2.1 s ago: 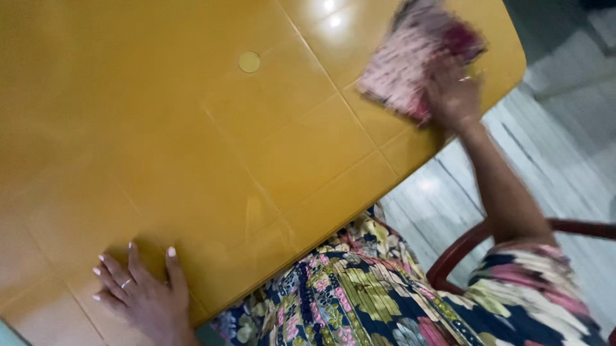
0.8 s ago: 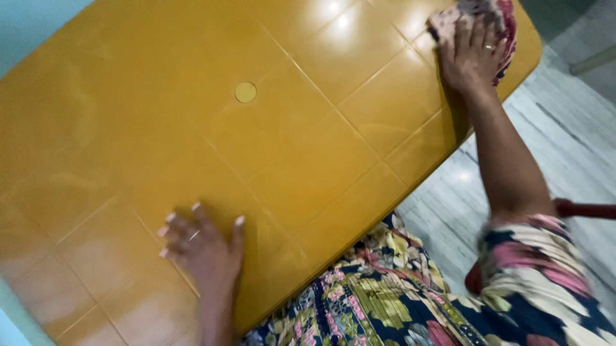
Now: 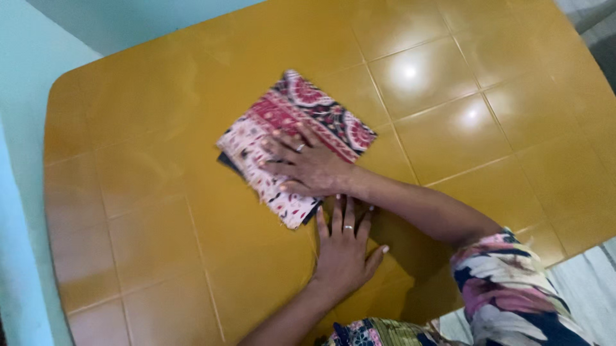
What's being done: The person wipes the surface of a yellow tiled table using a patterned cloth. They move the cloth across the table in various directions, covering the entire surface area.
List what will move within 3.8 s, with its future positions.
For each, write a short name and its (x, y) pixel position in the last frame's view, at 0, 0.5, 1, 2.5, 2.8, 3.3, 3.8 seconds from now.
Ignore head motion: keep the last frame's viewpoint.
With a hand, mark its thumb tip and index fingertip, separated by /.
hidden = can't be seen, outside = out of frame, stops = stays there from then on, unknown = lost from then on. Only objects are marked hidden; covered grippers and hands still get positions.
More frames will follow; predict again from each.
pink, red and black patterned cloth: (294, 146) (300, 44) (476, 18) (385, 256) (505, 232) (267, 327) (244, 242)
left hand: (386, 249)/(367, 206) (375, 236)/(363, 197) (370, 230)/(358, 195) (362, 274)/(341, 239) (353, 276)/(322, 243) (293, 341)/(290, 309) (286, 264)/(270, 222)
right hand: (283, 187)/(263, 164) (282, 63)/(270, 43) (447, 8)/outside (449, 238)/(442, 234) (504, 217)/(502, 215) (370, 345)/(359, 324) (400, 309)/(400, 300)

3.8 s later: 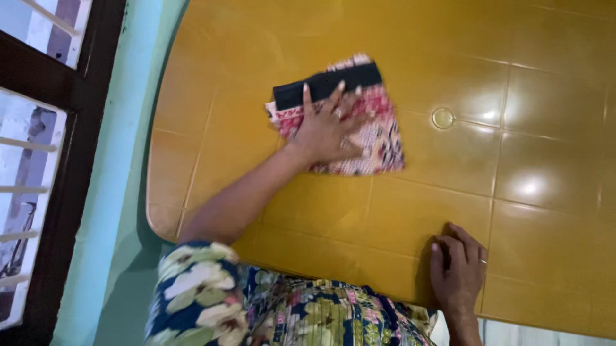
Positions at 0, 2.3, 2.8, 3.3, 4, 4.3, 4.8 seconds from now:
pink, red and black patterned cloth: (339, 117) hidden hidden hidden (379, 201) (376, 196) (594, 204)
right hand: (437, 246)/(442, 239) (461, 245)/(465, 240) (465, 254)/(471, 245) (462, 255)/(466, 245) (432, 246)/(437, 236) (344, 211)/(349, 177) (556, 192)/(577, 173)

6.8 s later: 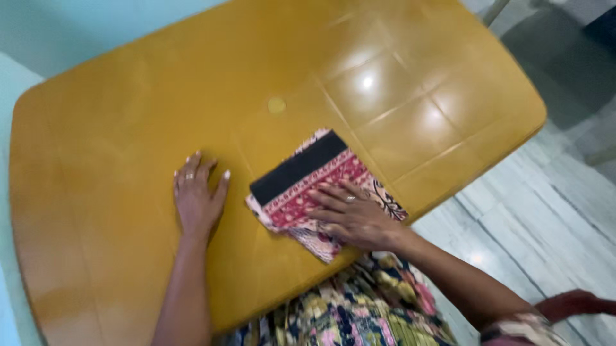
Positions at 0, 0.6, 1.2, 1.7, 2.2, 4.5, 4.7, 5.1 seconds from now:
pink, red and black patterned cloth: (322, 195) (367, 146) (437, 131) (375, 140) (313, 196) hidden (31, 152) (34, 246)
right hand: (326, 225)/(309, 205) (393, 150)/(393, 127) (519, 105)/(503, 106) (358, 165)/(349, 146) (350, 206)/(345, 195) (359, 186)/(361, 174) (357, 186)/(357, 169) (355, 212)/(354, 189)

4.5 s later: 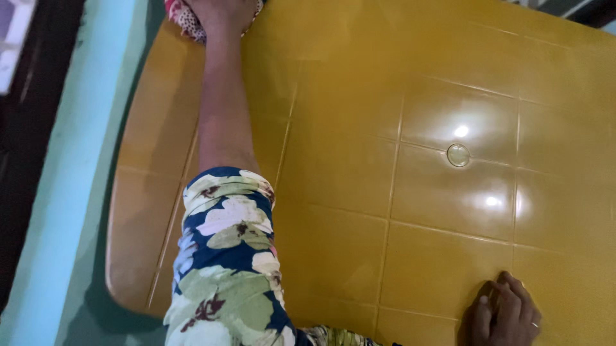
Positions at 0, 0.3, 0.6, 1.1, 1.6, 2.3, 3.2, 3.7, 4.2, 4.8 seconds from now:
pink, red and black patterned cloth: hidden (210, 38) (161, 129) (153, 121) (170, 168) (431, 171) (306, 30) (189, 153) (230, 303) (337, 162)
right hand: (486, 299)/(498, 289) (488, 300)/(503, 285) (484, 337)/(501, 315) outside outside (437, 334)/(432, 317) (440, 258)/(441, 227) (437, 251)/(440, 220) (430, 246)/(430, 215) (440, 264)/(440, 233)

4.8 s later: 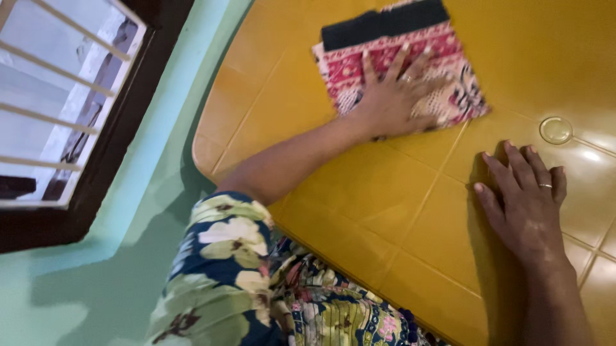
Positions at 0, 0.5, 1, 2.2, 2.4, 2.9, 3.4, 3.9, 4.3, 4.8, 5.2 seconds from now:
pink, red and black patterned cloth: (399, 65) (336, 9) outside (280, 77) (375, 47) (523, 173) (453, 171) (510, 189) outside (487, 223) (510, 234)
right hand: (480, 188)/(491, 157) (483, 184)/(492, 151) (482, 184)/(491, 153) (495, 177)/(505, 145) (523, 165)/(538, 137) (555, 164)/(565, 145) (420, 205)/(432, 154) (489, 212)/(499, 176) outside (452, 255)/(455, 216) (486, 267)/(484, 233)

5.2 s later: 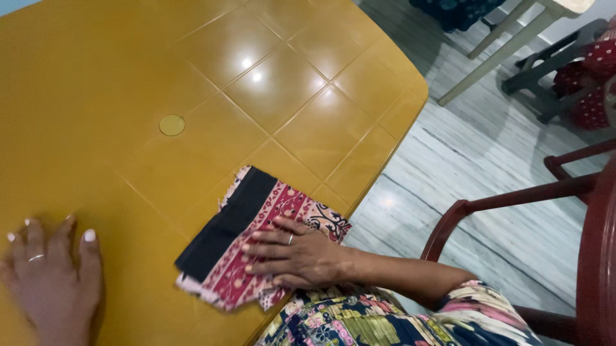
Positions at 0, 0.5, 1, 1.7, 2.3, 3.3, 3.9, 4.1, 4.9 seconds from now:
pink, red and black patterned cloth: (260, 238) (279, 186) (275, 190) (309, 157) (317, 150) (266, 223) (234, 234) stops
left hand: (87, 238)/(64, 226) (87, 235)/(58, 227) (90, 236)/(61, 224) (99, 243)/(66, 228) (105, 243)/(69, 228) (106, 245)/(66, 229) (103, 248)/(64, 231) stops
right hand: (274, 282)/(248, 266) (308, 204)/(294, 180) (304, 217)/(303, 195) (347, 158)/(345, 152) (331, 172)/(338, 172) (276, 272)/(273, 263) (443, 225)/(442, 207) (507, 212)/(508, 186) unknown

